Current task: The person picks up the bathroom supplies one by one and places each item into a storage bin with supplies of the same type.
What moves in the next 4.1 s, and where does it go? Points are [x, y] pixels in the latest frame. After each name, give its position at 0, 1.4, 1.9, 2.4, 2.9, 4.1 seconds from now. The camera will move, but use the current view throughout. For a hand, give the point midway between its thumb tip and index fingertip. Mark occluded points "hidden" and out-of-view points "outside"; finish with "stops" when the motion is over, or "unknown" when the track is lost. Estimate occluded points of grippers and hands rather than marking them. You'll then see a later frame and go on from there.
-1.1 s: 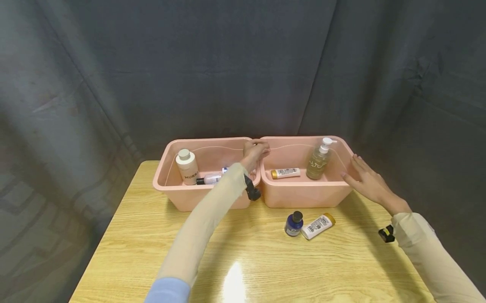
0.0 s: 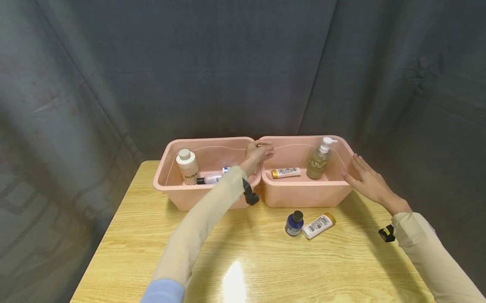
left hand: [275, 145] [283, 153] [285, 160] [287, 169] [292, 178] [303, 199]

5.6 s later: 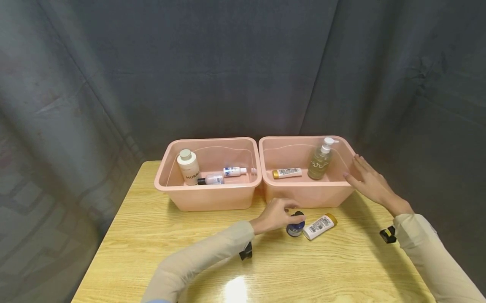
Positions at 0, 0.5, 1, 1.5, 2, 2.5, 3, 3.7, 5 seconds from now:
small blue bottle with black cap: [295, 225] [295, 225] [295, 224] [295, 224] [295, 224] [295, 223] [295, 220] [302, 216] [307, 205]
left hand: [308, 214] [307, 219] [307, 221] [307, 221] [307, 220] [306, 218] [307, 213] [311, 208] [315, 193]

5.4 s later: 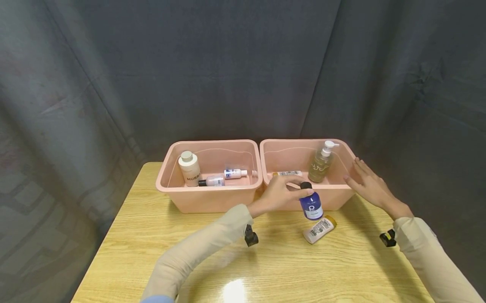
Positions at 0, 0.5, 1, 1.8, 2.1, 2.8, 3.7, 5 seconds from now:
small blue bottle with black cap: [311, 203] [310, 197] [309, 188] [303, 174] [297, 169] [291, 163] [284, 157] [280, 154]
left hand: [315, 190] [313, 182] [310, 174] [298, 160] [291, 156] [284, 151] [277, 147] [273, 144]

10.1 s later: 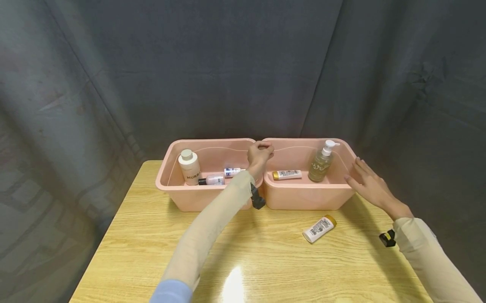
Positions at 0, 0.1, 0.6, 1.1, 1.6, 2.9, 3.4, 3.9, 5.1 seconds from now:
left hand: [276, 147] [276, 147] [277, 147] [277, 146] [277, 145] [281, 149] [285, 153] [290, 157] [308, 171]

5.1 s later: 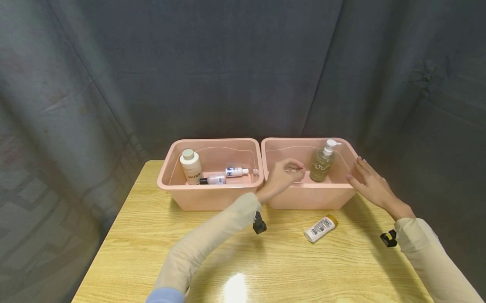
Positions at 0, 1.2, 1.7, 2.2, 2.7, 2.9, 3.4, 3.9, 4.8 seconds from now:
left hand: [309, 171] [320, 187] [324, 194] [325, 204] [328, 214] [328, 214] [326, 218] [325, 217] [321, 224]

